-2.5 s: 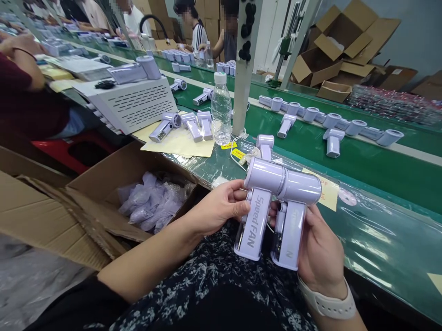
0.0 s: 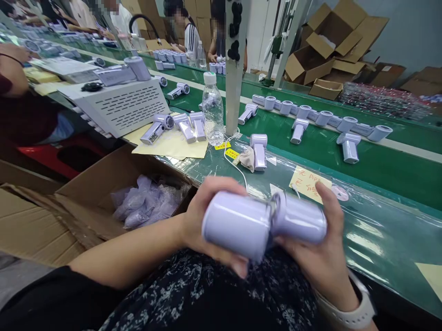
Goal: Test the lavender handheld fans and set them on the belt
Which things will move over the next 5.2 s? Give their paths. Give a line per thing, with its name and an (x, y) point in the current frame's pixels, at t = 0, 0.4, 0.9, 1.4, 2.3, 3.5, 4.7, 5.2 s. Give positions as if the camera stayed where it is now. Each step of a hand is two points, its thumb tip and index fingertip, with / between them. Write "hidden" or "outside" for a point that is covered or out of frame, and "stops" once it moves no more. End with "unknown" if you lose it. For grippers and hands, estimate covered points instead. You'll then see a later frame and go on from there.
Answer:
lavender handheld fan: (265, 210) (274, 217) (310, 199) outside hidden hidden hidden hidden
lavender handheld fan: (298, 219) (262, 253) (291, 224) outside hidden hidden hidden hidden
lavender handheld fan: (299, 130) (299, 130) (299, 130) (299, 130) (251, 160) (196, 169) (175, 186) (171, 193)
lavender handheld fan: (349, 146) (349, 146) (349, 146) (349, 146) (274, 146) (214, 156) (183, 175) (197, 193)
small white wiping cloth: (246, 158) (246, 158) (246, 158) (246, 158) hidden hidden (246, 156) (245, 193)
white charging cable: (238, 170) (238, 170) (238, 170) (238, 170) (238, 170) (217, 261) (248, 194) (248, 194)
right hand: (274, 231)/(308, 186) (272, 219)/(260, 196) (303, 200)/(294, 191) (354, 172)/(355, 166) (260, 201)/(263, 174) (237, 220)/(231, 237) (258, 158)/(254, 158) (237, 180)/(238, 155)

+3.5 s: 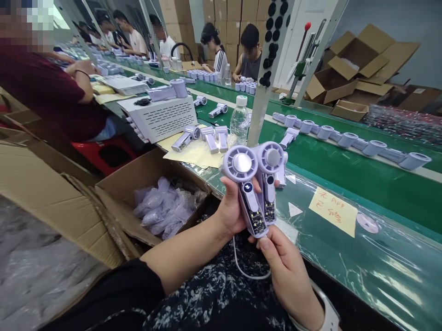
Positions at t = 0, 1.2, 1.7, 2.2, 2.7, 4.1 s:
lavender handheld fan: (247, 187) (226, 198) (225, 204) (231, 223) (240, 244) (271, 202)
lavender handheld fan: (269, 179) (246, 193) (246, 208) (252, 228) (259, 261) (308, 222)
small white wiping cloth: hidden (267, 171) (271, 210) (287, 215) (276, 227) (283, 183)
white charging cable: (245, 274) (324, 231) stops
left hand: (227, 175)/(258, 193) (205, 184)/(233, 205) (215, 193)/(243, 229) (219, 201)/(242, 240) (244, 209)/(252, 259) (273, 228)/(271, 205)
right hand: (261, 236)/(253, 252) (279, 175)/(275, 174) (265, 196)/(265, 172) (285, 187)/(272, 191) (252, 227)/(242, 206) (296, 237)/(289, 218)

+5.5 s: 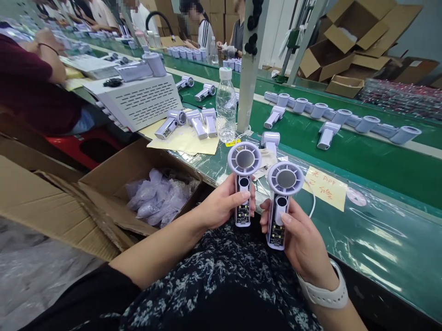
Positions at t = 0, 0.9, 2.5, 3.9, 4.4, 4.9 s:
lavender handheld fan: (243, 182) (241, 189) (254, 197) hidden (243, 181) (221, 161)
lavender handheld fan: (281, 202) (285, 204) (297, 225) hidden hidden outside
left hand: (254, 194)/(252, 185) (242, 180)/(245, 180) (254, 201)/(264, 201) unknown
right hand: (278, 209)/(268, 198) (291, 205)/(276, 199) (310, 208)/(281, 214) unknown

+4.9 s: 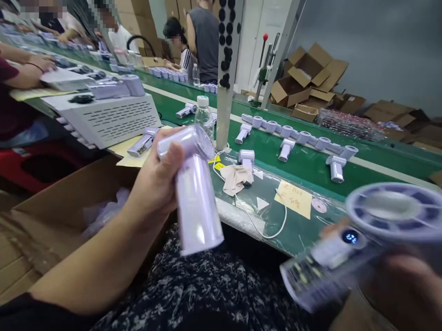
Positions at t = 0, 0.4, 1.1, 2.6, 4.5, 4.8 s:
lavender handheld fan: (193, 184) (235, 243) (234, 167) (199, 217) (165, 221) (163, 228)
lavender handheld fan: (359, 239) (275, 254) hidden hidden hidden hidden
lavender handheld fan: (336, 167) (336, 167) (336, 167) (272, 186) stops
lavender handheld fan: (287, 148) (287, 148) (287, 148) (249, 183) stops
clear plastic bottle with white cap: (204, 120) (204, 120) (204, 120) (204, 120) hidden (216, 240)
left hand: (188, 146)/(194, 142) (243, 193)/(243, 196) (246, 185)/(239, 155) (209, 170)/(216, 180) (164, 187)/(167, 182) (166, 197)/(167, 193)
right hand: (347, 231)/(342, 197) (277, 219)/(267, 208) (350, 210)/(360, 208) (257, 200)/(266, 200) unknown

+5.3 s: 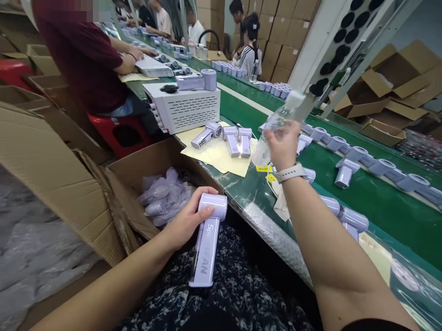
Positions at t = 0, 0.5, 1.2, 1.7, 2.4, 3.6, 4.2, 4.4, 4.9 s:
lavender handheld fan: (208, 235) (225, 227) (258, 289) (244, 261) (299, 206) (318, 261) outside outside hidden
lavender handheld fan: (345, 172) (345, 172) (345, 172) (345, 172) (345, 172) (345, 172) (345, 172) (345, 172) (380, 162)
lavender handheld fan: (303, 143) (303, 143) (303, 143) (303, 143) (303, 143) (303, 143) (303, 143) (303, 143) (365, 156)
clear plastic bottle with white cap: (278, 131) (270, 135) stops
small white wiping cloth: (282, 204) (280, 199) (288, 292) (307, 211) (277, 183) stops
left hand: (217, 204)/(215, 196) (229, 192)/(233, 189) (280, 226)/(278, 222) (254, 200)/(260, 208) (259, 203)/(260, 186) (309, 324)/(311, 246) (263, 233)/(263, 226) (282, 199)/(275, 197) (295, 210)/(304, 195)
right hand: (265, 129)/(281, 121) (289, 190)/(289, 197) (275, 259)/(271, 212) (304, 190)/(301, 173) (314, 197)/(313, 185) (363, 230)/(325, 215) (428, 290)/(441, 280) outside (336, 165)/(341, 162)

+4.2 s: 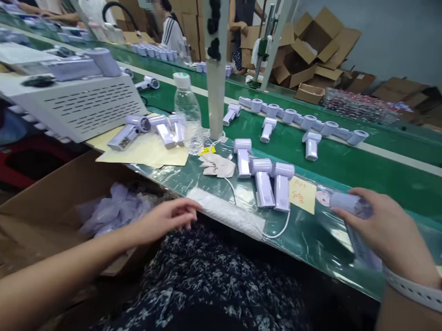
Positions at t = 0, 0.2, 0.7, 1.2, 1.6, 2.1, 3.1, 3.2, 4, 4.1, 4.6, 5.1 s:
lavender handheld fan: (354, 216) (369, 214) hidden hidden hidden hidden hidden hidden hidden hidden hidden hidden
lavender handheld fan: (311, 144) (311, 144) (289, 128) (296, 134) (238, 185) (218, 196) (219, 172) (214, 172) (198, 171) (202, 176) (207, 179) (154, 183)
lavender handheld fan: (268, 129) (268, 129) (270, 130) (282, 131) (218, 200) (193, 209) (191, 184) (186, 185) (169, 182) (174, 190) (180, 200) (126, 201)
white charging cable: (269, 236) (269, 236) (269, 236) (269, 236) (269, 236) (269, 234) (205, 269) (204, 281) (180, 289) (184, 278) (183, 289) (210, 250)
left hand: (199, 216)/(205, 209) (211, 177)/(210, 177) (238, 183)/(243, 167) (243, 177)/(244, 173) (206, 185)/(230, 188) (171, 218)/(215, 206) (148, 168)/(208, 188) (139, 173)/(204, 190) (127, 163)/(189, 185) (121, 168)/(188, 189) (127, 199)/(200, 203) (67, 191)/(150, 198)
right hand: (332, 206)/(341, 195) (357, 206)/(360, 193) (273, 131)/(276, 127) (279, 147)/(283, 147) (236, 233)/(244, 225) (267, 182)/(270, 179) (215, 240)/(217, 260) (219, 231)/(218, 251) (211, 234)/(207, 251) (212, 230)/(209, 250) (226, 222)/(223, 251) (259, 178)/(257, 174)

